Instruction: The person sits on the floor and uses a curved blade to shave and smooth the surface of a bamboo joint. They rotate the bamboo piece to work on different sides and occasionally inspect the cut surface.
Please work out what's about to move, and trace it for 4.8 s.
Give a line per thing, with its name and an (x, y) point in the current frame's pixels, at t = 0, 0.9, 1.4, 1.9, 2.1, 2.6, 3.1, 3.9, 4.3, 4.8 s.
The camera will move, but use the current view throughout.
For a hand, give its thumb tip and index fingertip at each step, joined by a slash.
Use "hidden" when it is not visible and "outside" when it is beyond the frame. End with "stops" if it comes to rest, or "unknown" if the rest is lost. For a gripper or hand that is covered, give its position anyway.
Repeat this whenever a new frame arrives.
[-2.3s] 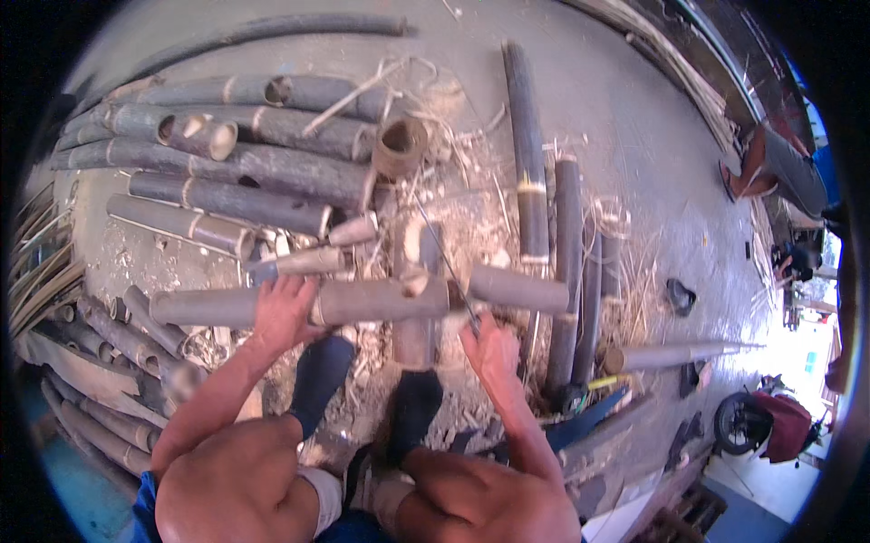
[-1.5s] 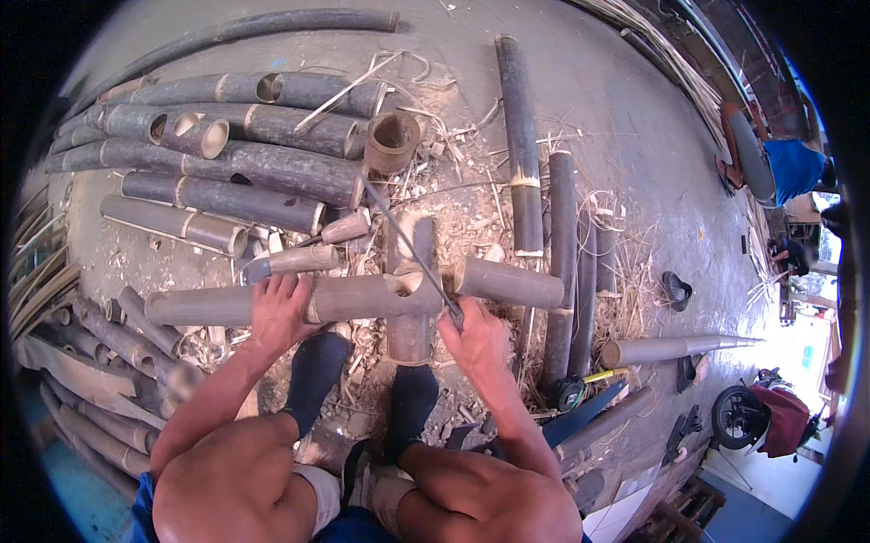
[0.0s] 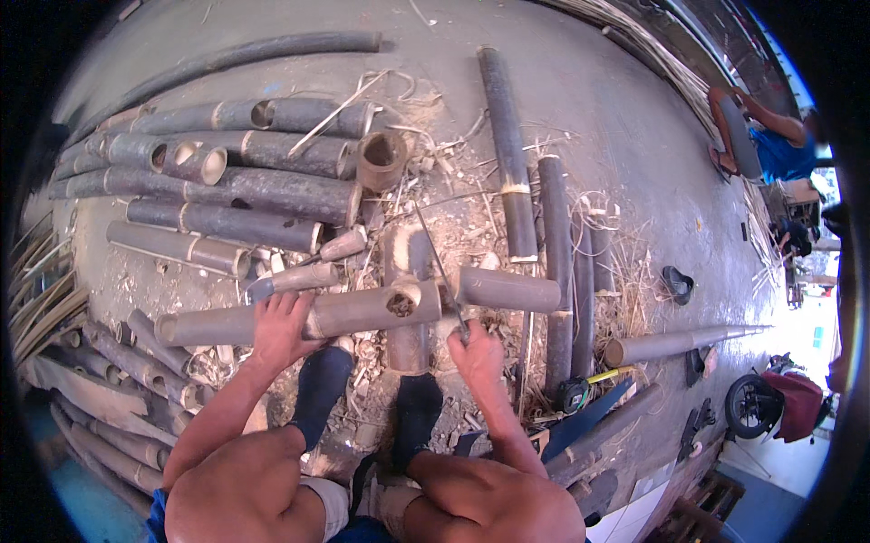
bamboo tube with a side hole near its end: (302, 316) (172, 151) (216, 170) (151, 280) (145, 308) (134, 289) stops
long steel knife: (440, 270) (453, 328) (451, 326) (453, 325) (452, 326) (457, 333) (452, 343) hidden hidden (428, 275)
long brown bamboo tube with a middle joint: hidden hidden hidden hidden hidden hidden hidden (159, 477) (158, 466) (150, 425)
left hand: (320, 343)/(309, 295) (201, 253)/(170, 200) (240, 259)/(207, 243) (182, 295)/(177, 312) (151, 302)/(154, 308) (168, 304)/(151, 302) (189, 322)/(169, 309) (191, 443)/(165, 448) (188, 453)/(155, 466) (141, 423)/(150, 411)
right hand: (449, 332)/(462, 332) (469, 361)/(486, 351) (474, 366)/(487, 353) (473, 366)/(488, 354) (465, 370)/(480, 359) (451, 372)/(471, 358) (440, 381)/(459, 368) (451, 363)/(458, 347) (449, 363)/(455, 345) (452, 378)/(461, 358)

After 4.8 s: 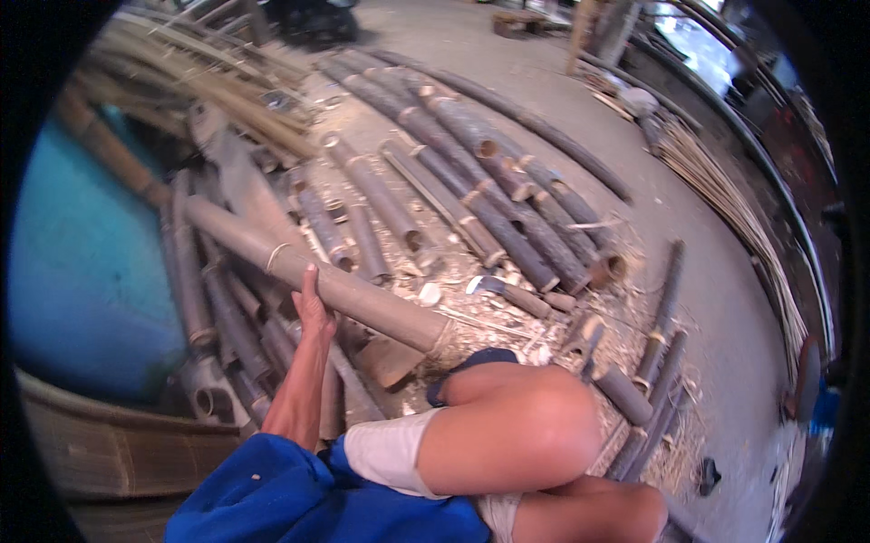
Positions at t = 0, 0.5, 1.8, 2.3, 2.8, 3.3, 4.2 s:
long steel knife: (591, 353) (572, 404) (573, 408) (573, 408) hidden hidden (559, 407)
short smooth bamboo offcut: (624, 394) (624, 394) (621, 394) (600, 359) (475, 293) (269, 287) hidden
long brown bamboo tube with a middle joint: (310, 276) (441, 284) (447, 292) (447, 292) (447, 292) (447, 292) (455, 303)
left hand: (310, 266)/(309, 270) (460, 290)/(452, 285) (485, 335)/(479, 347) (541, 350)/(530, 333) (487, 314)/(483, 297) (278, 279)/(260, 284) (458, 327)/(479, 293)
right hand: (535, 442)/(550, 433) (536, 443)/(556, 438) (631, 394)/(627, 413) (611, 364)/(633, 371) (560, 354)/(569, 338) (567, 393)/(569, 387) (528, 440)/(549, 437)

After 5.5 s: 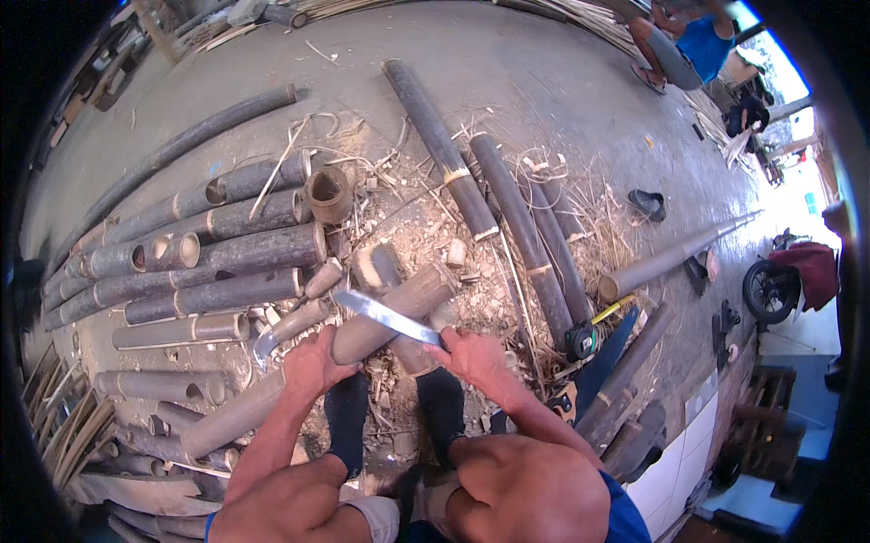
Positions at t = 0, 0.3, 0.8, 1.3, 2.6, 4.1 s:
long steel knife: (396, 320) (421, 296) (445, 269) (407, 316) (445, 296) (413, 308)
right hand: (438, 343)/(456, 335) (453, 328)/(471, 327) (456, 314)/(477, 317) (460, 320)/(478, 320) stops

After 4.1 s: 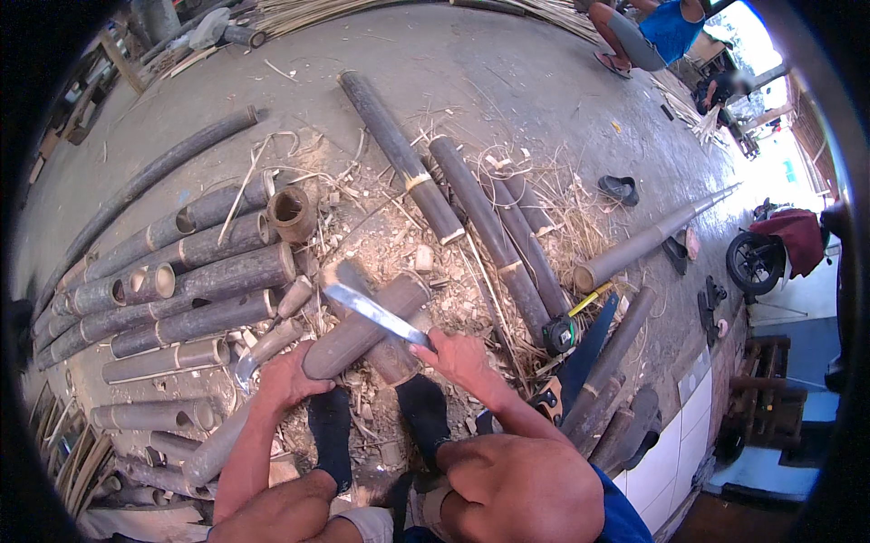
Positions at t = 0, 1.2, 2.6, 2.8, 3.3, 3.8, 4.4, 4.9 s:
long steel knife: (385, 319) (428, 285) (395, 308) (411, 285) (437, 289) (405, 300) (446, 273) (417, 299)
left hand: (330, 390)/(314, 344) (322, 388)/(303, 349) (319, 402)/(301, 355) (314, 397)/(290, 353) (315, 399)/(296, 353) (314, 405)/(296, 359) (313, 400)/(295, 361) (309, 400)/(298, 361)
right hand: (430, 329)/(448, 328) (435, 323)/(455, 325) (428, 334)/(453, 336) (426, 326)/(449, 330) (441, 314)/(461, 322) (426, 332)/(450, 334) (450, 318)/(460, 314) (430, 333)/(454, 331)

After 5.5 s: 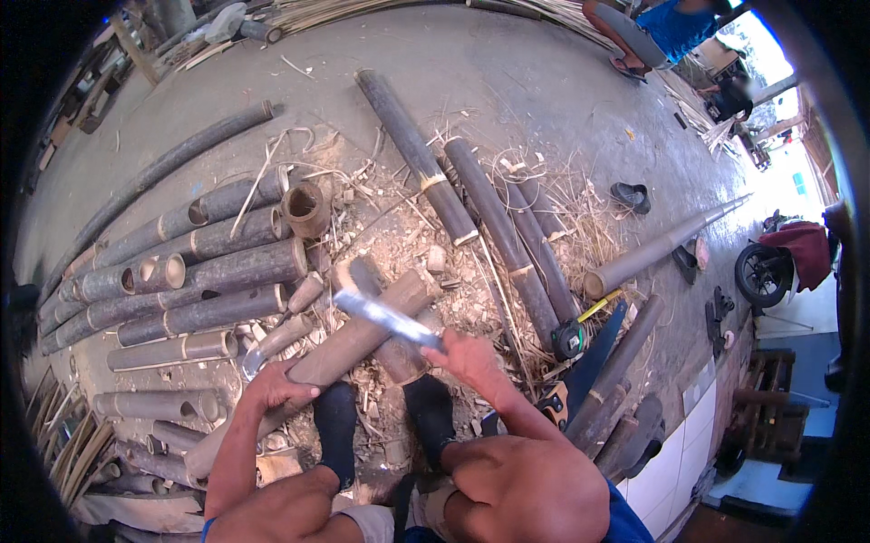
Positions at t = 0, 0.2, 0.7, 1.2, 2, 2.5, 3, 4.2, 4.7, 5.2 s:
long steel knife: (396, 322) (403, 299) (487, 268) (489, 289) (370, 345) (418, 295) (366, 362) (370, 353) (429, 258) (367, 347)
long brown bamboo tube with a middle joint: (304, 375) (308, 376) (310, 373) (321, 369) (384, 316) (384, 314) (382, 314) (382, 301) stops
left hand: (317, 391)/(314, 363) (316, 389)/(306, 366) (314, 387)/(298, 365) (327, 395)/(306, 360) (356, 411)/(332, 366) (356, 410)/(341, 369) (351, 397)/(346, 368) (346, 373)/(331, 356) (361, 386)/(331, 353) (357, 382)/(336, 351)
right hand: (434, 334)/(460, 338) (425, 337)/(449, 341) (484, 299)/(496, 317) (479, 344)/(491, 350) (409, 368)/(438, 366) (420, 346)/(446, 347) (407, 378)/(434, 364) (411, 359)/(438, 349) (431, 320)/(457, 326) (408, 363)/(432, 345)

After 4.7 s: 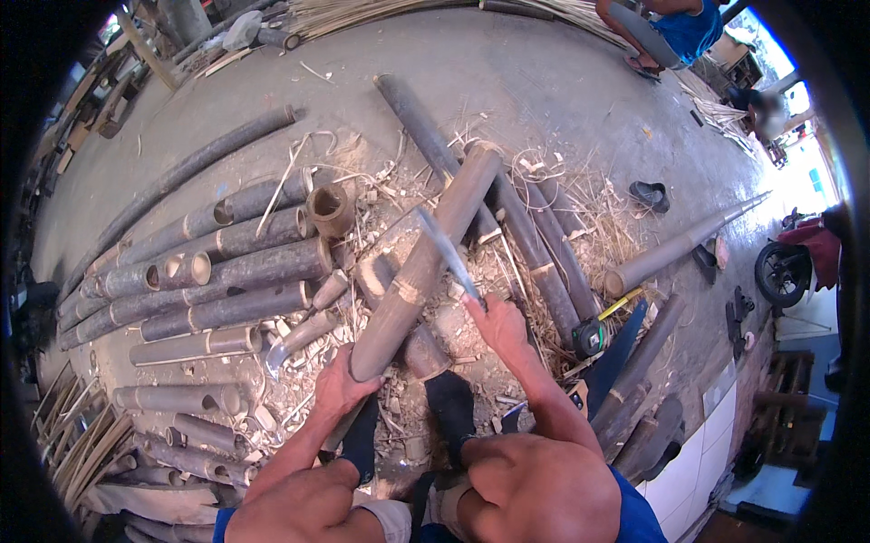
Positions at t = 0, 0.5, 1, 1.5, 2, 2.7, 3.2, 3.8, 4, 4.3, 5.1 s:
long steel knife: (451, 257) (390, 343) (423, 280) (414, 288) (396, 313) (395, 317) (402, 302) (456, 243) (389, 341) (391, 341) (442, 261)
left hand: (384, 382)/(355, 350) (380, 377)/(360, 347) (381, 374)/(357, 349) (376, 370)/(355, 348) (381, 372)/(354, 346) (375, 367)/(358, 348) (384, 373)/(356, 345) stops
right hand: (453, 317)/(479, 324) (430, 360)/(454, 342) (440, 324)/(467, 322) (438, 322)/(463, 321) (433, 333)/(459, 326) (427, 340)/(456, 334) (432, 341)/(457, 329) (461, 292)/(483, 299) (431, 341)/(456, 330) (431, 344)/(454, 326) (453, 309)/(480, 311)

